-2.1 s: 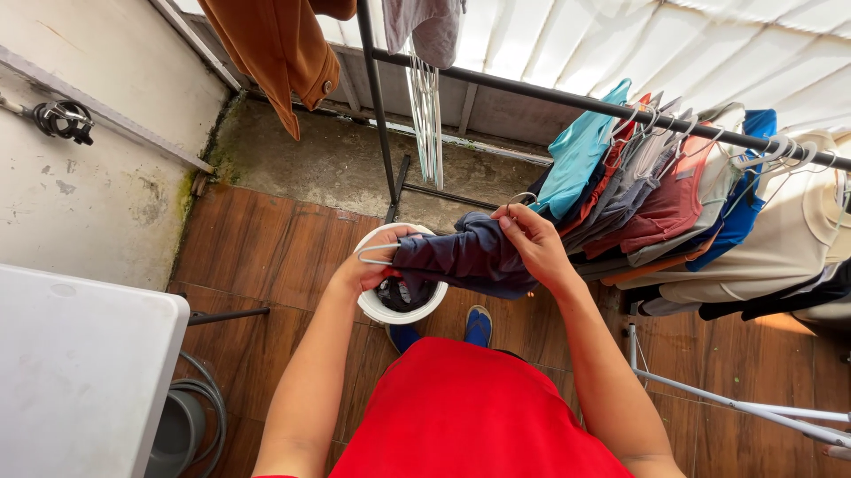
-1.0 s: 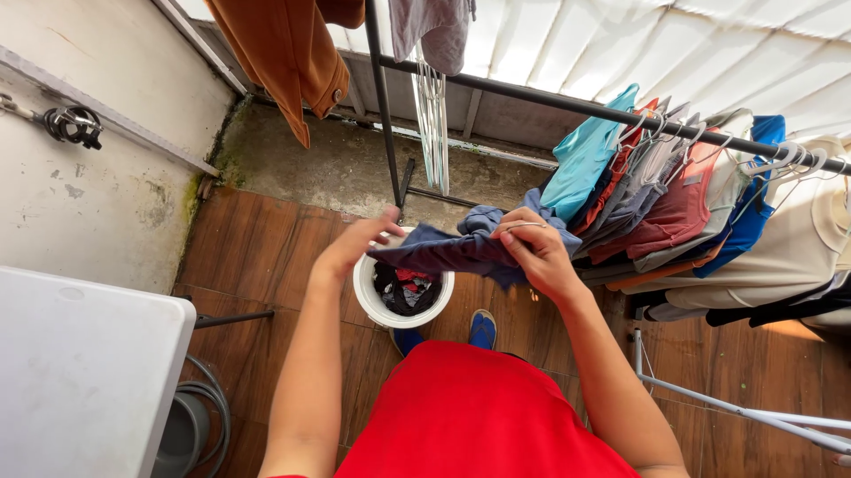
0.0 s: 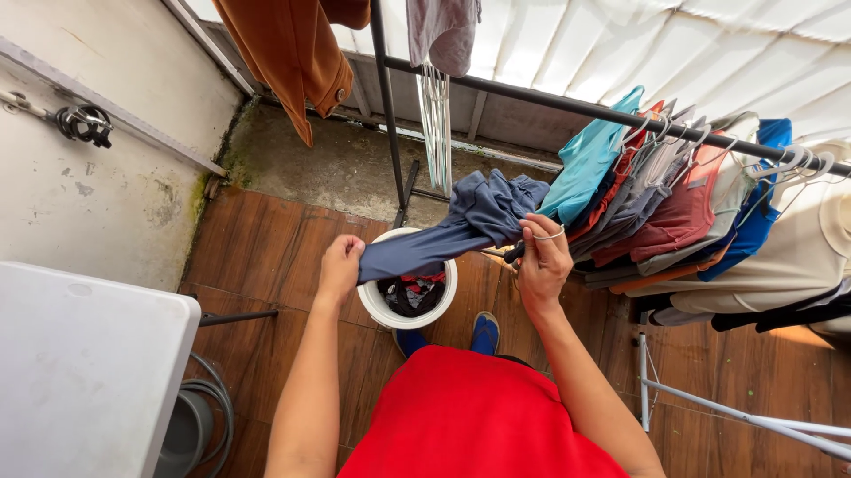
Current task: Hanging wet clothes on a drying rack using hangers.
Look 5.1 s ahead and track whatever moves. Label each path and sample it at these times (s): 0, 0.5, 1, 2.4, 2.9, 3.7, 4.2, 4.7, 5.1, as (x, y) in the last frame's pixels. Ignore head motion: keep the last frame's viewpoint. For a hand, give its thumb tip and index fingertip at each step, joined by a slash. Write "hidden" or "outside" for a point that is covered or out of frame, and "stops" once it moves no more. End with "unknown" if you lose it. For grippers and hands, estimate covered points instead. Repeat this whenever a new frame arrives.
navy blue T-shirt: (459, 228) (477, 267) (480, 238) (466, 234) (469, 246) (469, 262) (439, 302) (429, 252) (445, 268)
pale wire hanger: (535, 239) (505, 216) (449, 205) (451, 205) (440, 218) (500, 251) (519, 256) (518, 243) (517, 254)
left hand: (359, 243)/(359, 244) (456, 253)/(455, 248) (430, 235)/(435, 217) (417, 235)/(420, 223) (406, 250)/(402, 230) (450, 266)/(447, 254) (440, 291)/(439, 293) (377, 209)/(379, 210) (394, 264)/(403, 262)
right hand: (527, 228)/(524, 221) (494, 219)/(496, 216) (546, 247)/(540, 234) (500, 250)/(525, 234) (577, 225)/(579, 220) (492, 263)/(487, 253) (499, 262)/(497, 262) (500, 246)/(492, 243) (494, 258)/(481, 255)

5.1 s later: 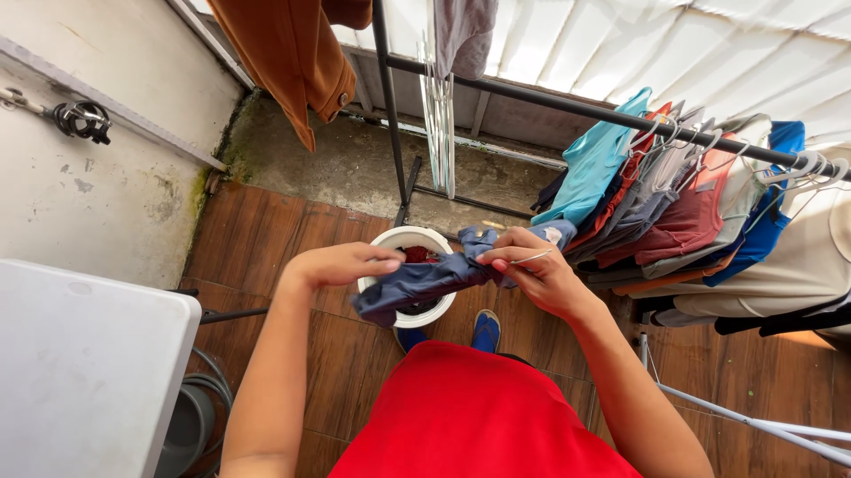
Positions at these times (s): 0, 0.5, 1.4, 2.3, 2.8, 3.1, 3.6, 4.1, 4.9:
navy blue T-shirt: (445, 272) (450, 260) (451, 238) (490, 260) (480, 254) (486, 247) (438, 257) (476, 237) (474, 244)
pale wire hanger: (519, 259) (473, 236) (425, 214) (374, 244) (348, 256) (335, 275) (325, 279) (323, 271) (341, 279)
left hand: (394, 268)/(403, 266) (447, 251)/(448, 238) (395, 224)/(388, 217) (461, 251)/(474, 234) (433, 252)/(433, 242) (423, 258)/(427, 252) (423, 236)/(421, 244) (422, 248)/(423, 243) (451, 247)/(458, 238)
right hand: (496, 263)/(482, 259) (482, 257)/(504, 235) (526, 245)/(532, 231) (521, 233)/(531, 214) (525, 248)/(520, 245) (563, 210)/(556, 211) (496, 251)/(501, 219) (521, 209)/(518, 201) (508, 226)/(490, 219)

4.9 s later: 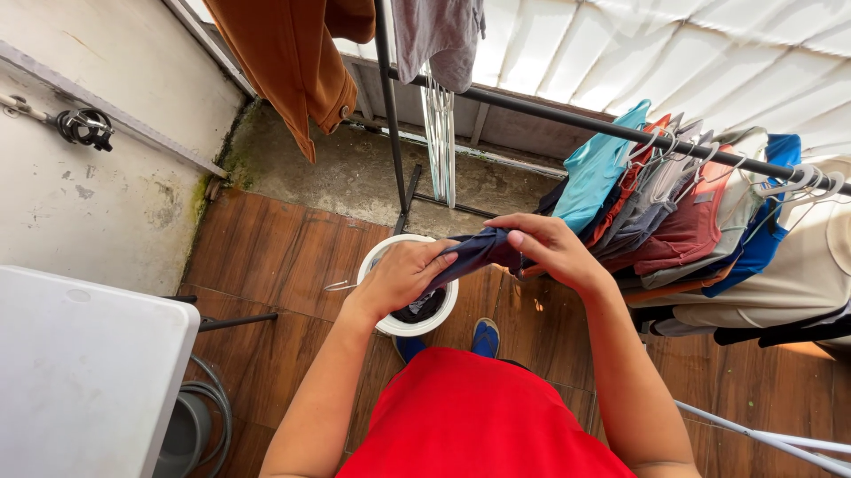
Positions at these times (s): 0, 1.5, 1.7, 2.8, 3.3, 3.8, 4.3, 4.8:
navy blue T-shirt: (476, 252) (490, 264) (487, 269) (485, 273) (480, 280) (503, 271) (423, 240) (488, 278)
pale wire hanger: (343, 285) (368, 297) (367, 294) (365, 299) (373, 306) (413, 256) (460, 257) (513, 266)
left hand: (453, 256)/(460, 246) (477, 259)/(480, 245) (474, 262)/(477, 251) (476, 254)/(475, 259) (476, 262)/(469, 266) (457, 266)/(447, 258) (485, 272)/(491, 261) (444, 275)/(449, 290)
right hand: (510, 235)/(492, 228) (521, 263)/(519, 253) (524, 287)/(523, 279) (502, 280)/(498, 258) (497, 283)/(492, 268) (546, 261)/(543, 255) (501, 273)/(493, 246) (532, 283)/(532, 265)

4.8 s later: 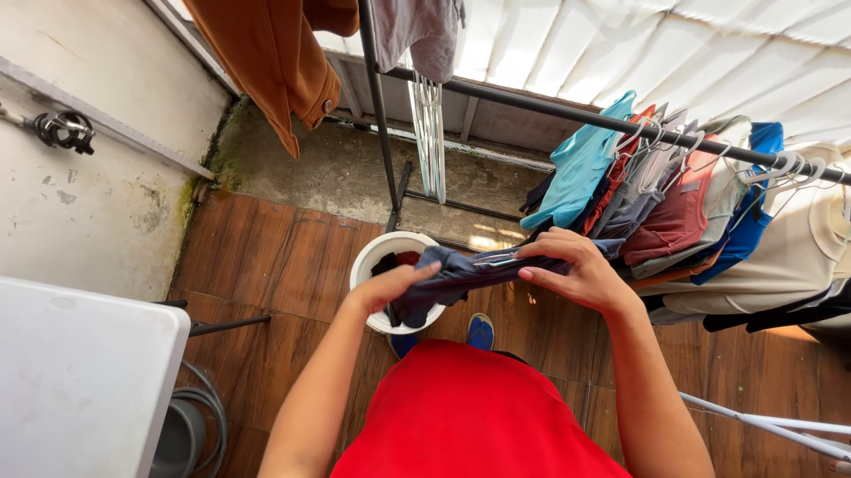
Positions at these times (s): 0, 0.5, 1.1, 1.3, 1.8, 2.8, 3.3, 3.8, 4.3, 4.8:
navy blue T-shirt: (479, 271) (482, 258) (465, 243) (453, 252) (480, 244) (486, 267) (484, 262) (482, 269) (483, 260) (464, 265)
pale wire hanger: (503, 258) (542, 286) (529, 281) (529, 261) (544, 231) (550, 232) (535, 233) (536, 236) (549, 222) (543, 234)
left hand: (435, 269)/(441, 284) (431, 246)/(425, 253) (406, 227)/(413, 230) (401, 223)/(399, 220) (392, 224)/(409, 204) (399, 252)/(400, 233) (407, 268)/(418, 265) (402, 239)/(404, 241) (388, 249)/(386, 250) (383, 230)/(384, 230)
right hand: (522, 274)/(522, 256) (507, 292)/(499, 285) (503, 283)/(491, 266) (512, 266)/(500, 252) (538, 226)/(536, 230) (544, 231)/(544, 236) (524, 230)/(539, 234) (531, 234)/(533, 235) (546, 216)/(544, 224) (533, 236)/(538, 239)

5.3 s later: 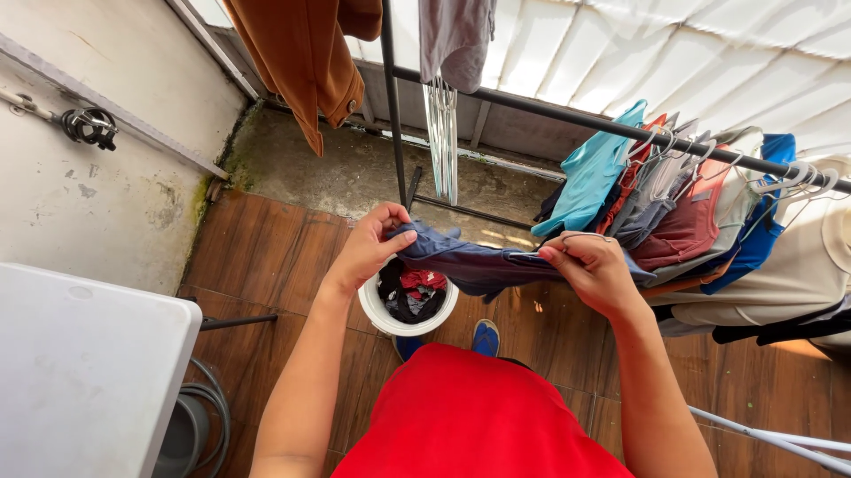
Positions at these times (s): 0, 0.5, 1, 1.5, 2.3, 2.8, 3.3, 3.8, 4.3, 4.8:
navy blue T-shirt: (489, 264) (479, 248) (483, 257) (485, 253) (494, 246) (496, 198) (540, 173) (567, 174) (580, 198) (580, 198)
pale wire hanger: (552, 250) (566, 224) (544, 224) (531, 223) (502, 200) (534, 172) (589, 144) (617, 146) hidden hidden
left hand: (411, 232)/(405, 219) (391, 223)/(382, 196) (372, 216)/(362, 200) (459, 230)/(457, 226) (450, 219)/(445, 219) (496, 211)/(491, 214) (565, 189)/(560, 187) (592, 200)/(587, 196) (444, 288)/(440, 288) (395, 306)/(395, 306)
right hand: (543, 252)/(550, 252) (567, 222)/(558, 235) (541, 224)/(538, 228) (529, 223)/(535, 225) (561, 226)/(562, 217) (537, 249)/(545, 226) (547, 250)/(554, 230) (564, 270)/(564, 254) (501, 276)/(497, 266) (434, 284)/(433, 279)

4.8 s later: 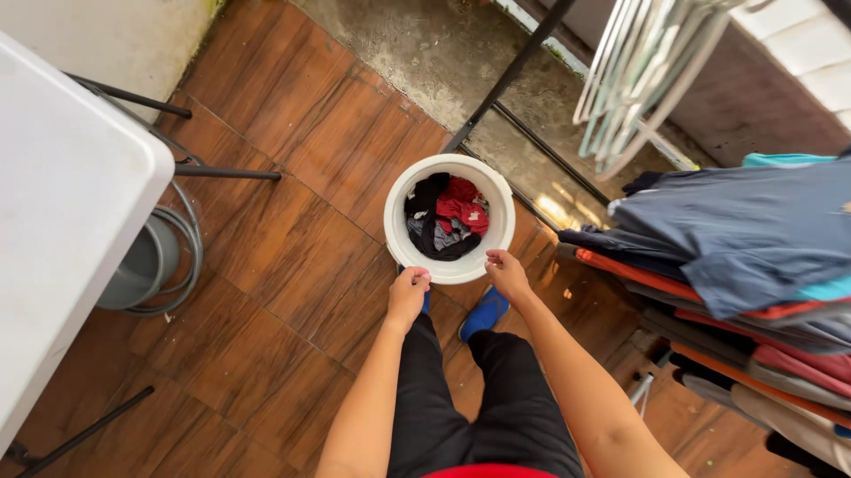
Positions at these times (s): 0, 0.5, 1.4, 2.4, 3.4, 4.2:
dark red garment: (460, 206) (459, 199) (501, 319) outside (573, 394) (614, 344)
left hand: (428, 277)/(427, 275) (429, 236)/(433, 237) (465, 258)/(479, 250) (817, 300)/(737, 283) unknown
right hand: (486, 263)/(486, 253) (463, 230)/(463, 218) (543, 331)/(551, 313) outside (751, 324)/(763, 336) (715, 275)/(710, 275)

